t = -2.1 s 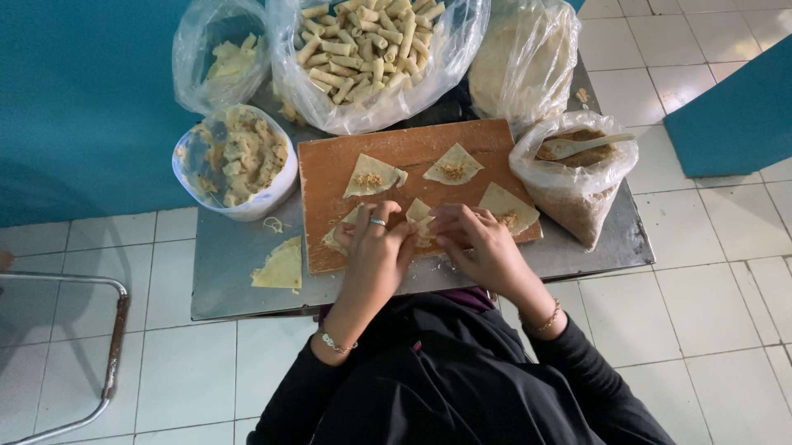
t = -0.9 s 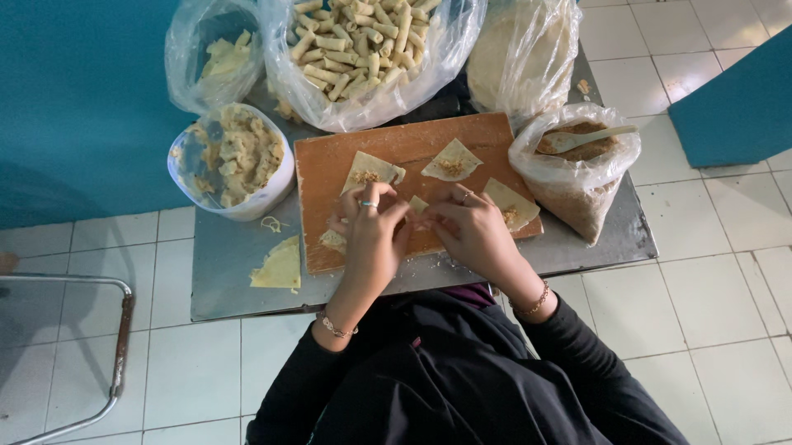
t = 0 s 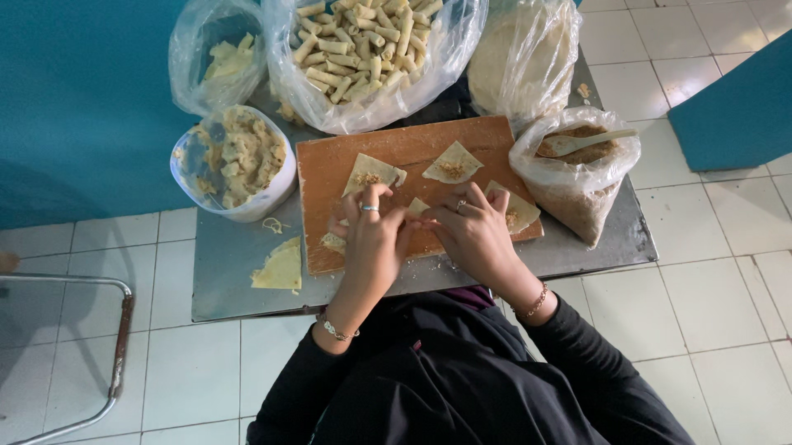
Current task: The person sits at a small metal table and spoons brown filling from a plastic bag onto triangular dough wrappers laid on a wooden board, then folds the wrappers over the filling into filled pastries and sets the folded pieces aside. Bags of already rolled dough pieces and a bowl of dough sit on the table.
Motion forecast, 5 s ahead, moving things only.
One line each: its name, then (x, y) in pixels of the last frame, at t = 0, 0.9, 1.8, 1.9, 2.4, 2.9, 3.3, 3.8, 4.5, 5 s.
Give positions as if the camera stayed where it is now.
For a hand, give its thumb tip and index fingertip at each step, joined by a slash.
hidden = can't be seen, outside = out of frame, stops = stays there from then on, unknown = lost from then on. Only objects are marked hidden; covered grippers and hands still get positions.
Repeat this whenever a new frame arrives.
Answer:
triangular dough wrapper with filling: (418, 211) (417, 208) (414, 198) (413, 197) (410, 195) (374, 67) hidden hidden hidden hidden
left hand: (415, 224)/(410, 216) (410, 227)/(411, 219) (402, 210)/(400, 193) (400, 212)/(397, 192) (386, 225)/(390, 197) (328, 235)/(319, 231) (333, 240)/(323, 239) (341, 233)/(336, 231) (355, 228)/(358, 209) (359, 233)/(364, 212)
right hand: (428, 228)/(425, 217) (429, 223)/(421, 217) (434, 222)/(415, 194) (430, 221)/(415, 193) (423, 202)/(411, 187) (384, 68)/(383, 56) (397, 206)/(403, 195) (383, 241)/(395, 230) (380, 238)/(383, 214) (376, 240)/(377, 208)

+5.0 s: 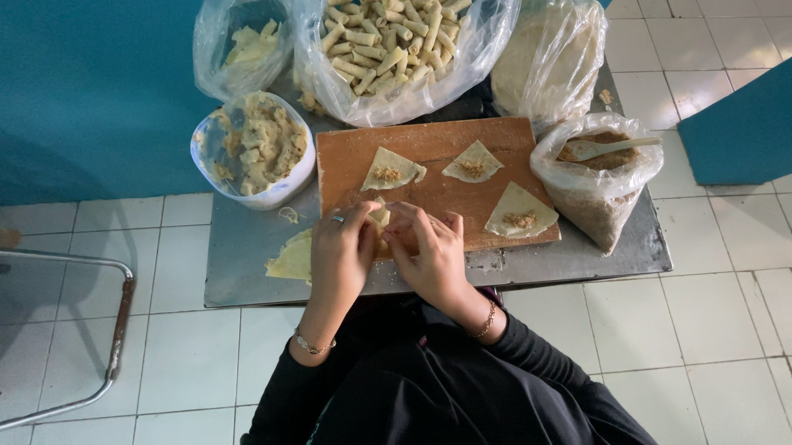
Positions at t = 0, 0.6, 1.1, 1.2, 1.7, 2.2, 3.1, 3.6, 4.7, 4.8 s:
triangular dough wrapper with filling: (377, 219) (376, 222) (375, 217) (376, 216) (377, 213) (377, 215) (376, 212) (376, 210) (375, 198) (377, 194)
left hand: (371, 227)/(377, 207) (367, 238)/(369, 230) (370, 243)/(366, 230) (371, 237)/(366, 227) (371, 236)/(366, 227) (374, 236)/(369, 231) (370, 228)/(368, 223) (367, 220)/(372, 215) (359, 220)/(371, 197) (360, 218)/(372, 193)
right hand: (388, 235)/(391, 204) (386, 256)/(382, 203) (391, 232)/(386, 211) (391, 236)/(386, 211) (383, 237)/(383, 221) (391, 240)/(383, 222) (382, 236)/(380, 219) (385, 224)/(383, 213) (400, 215)/(382, 195) (399, 217)/(382, 196)

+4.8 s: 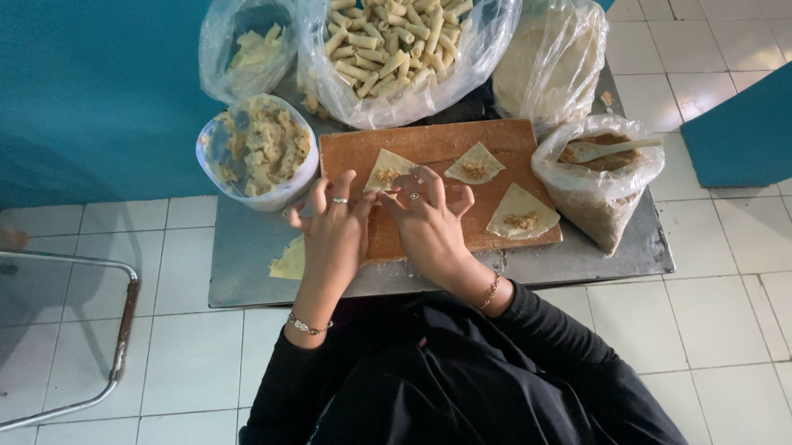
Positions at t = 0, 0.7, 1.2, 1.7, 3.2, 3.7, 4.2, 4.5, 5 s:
triangular dough wrapper with filling: (379, 195) (378, 187) (393, 67) hidden hidden hidden hidden hidden hidden
left hand: (363, 220)/(374, 195) (356, 214)/(368, 183) (374, 209)/(378, 192) (474, 233)/(462, 223) (512, 236)/(523, 204) (502, 236)/(490, 204) (503, 237)/(506, 194) (510, 235)/(518, 199) (518, 236)/(527, 203)
right hand: (401, 219)/(384, 198) (393, 199)/(389, 186) (402, 57)/(403, 42) (545, 212)/(546, 195) (537, 220)/(561, 192) (529, 223)/(554, 195) stops

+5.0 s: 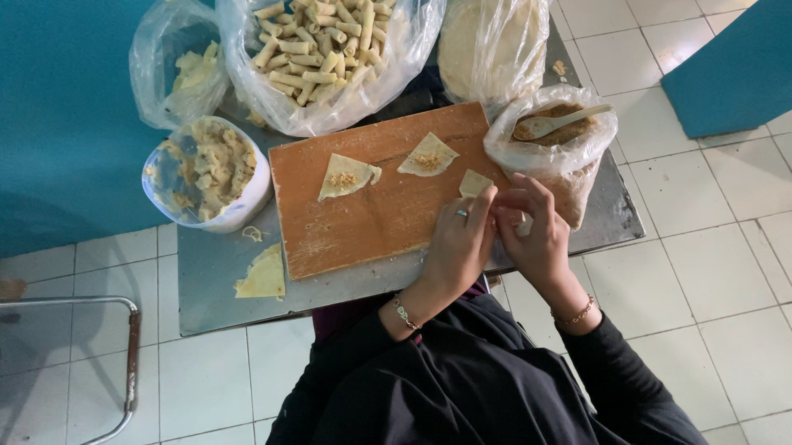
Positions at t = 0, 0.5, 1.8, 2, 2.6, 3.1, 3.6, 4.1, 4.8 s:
triangular dough wrapper with filling: (479, 193) (481, 196) (478, 192) (479, 190) (477, 189) (479, 188) (478, 186) (476, 182) (473, 174)
left hand: (491, 220)/(494, 186) (489, 226)/(485, 206) (481, 217)/(473, 206) (483, 211)/(472, 203) (481, 207)/(466, 203) (479, 201)/(467, 199) (472, 201)/(469, 188) (462, 205)/(465, 196) (459, 190)/(459, 180)
right hand: (501, 207)/(521, 176) (502, 220)/(528, 164) (493, 201)/(492, 192) (500, 207)/(494, 192) (493, 201)/(493, 193) (497, 205)/(491, 197) (491, 202)/(487, 185) (497, 193)/(484, 182) (500, 191)/(478, 168)

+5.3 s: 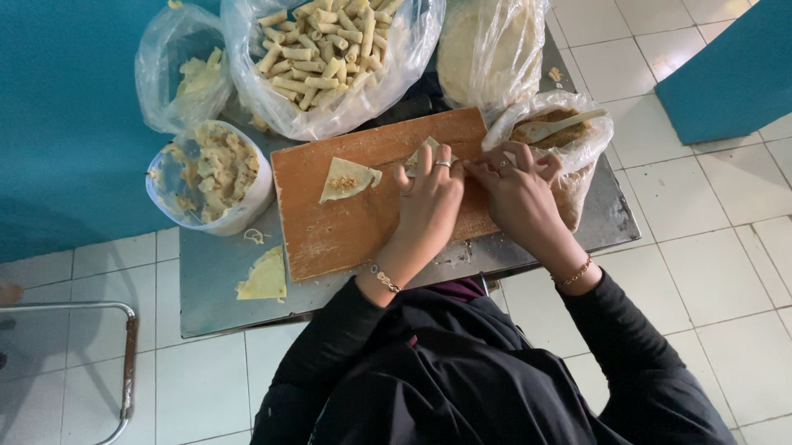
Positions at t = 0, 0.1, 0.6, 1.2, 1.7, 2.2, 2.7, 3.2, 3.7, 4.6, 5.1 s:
left hand: (450, 180)/(453, 170) (445, 183)/(448, 176) (387, 189)/(388, 174) (396, 173)/(387, 170) (407, 166)/(396, 166) (408, 163)/(416, 149) (424, 148)/(430, 132) (432, 158)/(442, 141) (428, 169)/(441, 150) (433, 155)/(430, 145) (432, 164)/(423, 157)
right hand: (495, 189)/(470, 166) (491, 184)/(467, 163) (465, 185)/(454, 170) (383, 78)/(374, 49) (455, 162)/(458, 148) (453, 160)/(456, 148) (450, 159)/(449, 127) (449, 162)/(451, 114) (450, 172)/(445, 114) (442, 160)/(441, 153) (450, 159)/(442, 148)

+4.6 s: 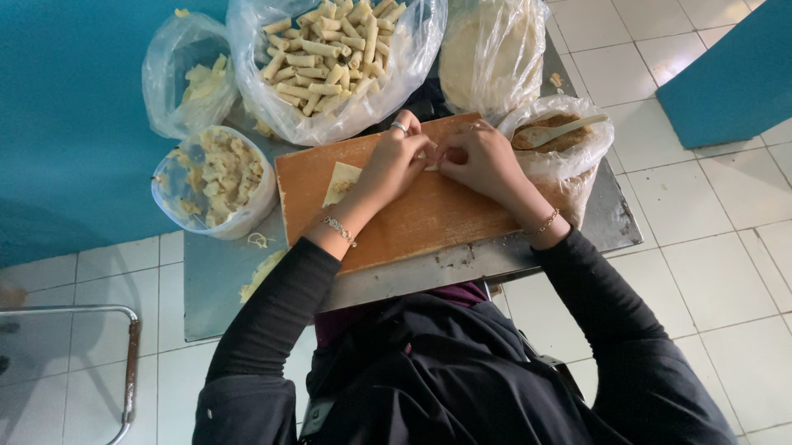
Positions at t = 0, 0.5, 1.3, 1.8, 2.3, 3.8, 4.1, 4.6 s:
left hand: (435, 159)/(431, 149) (434, 168)/(425, 162) (433, 169)/(421, 164) (434, 169)/(425, 161) (436, 168)/(423, 159) (434, 172)/(428, 163) (433, 172)/(427, 166) (428, 164)/(422, 160)

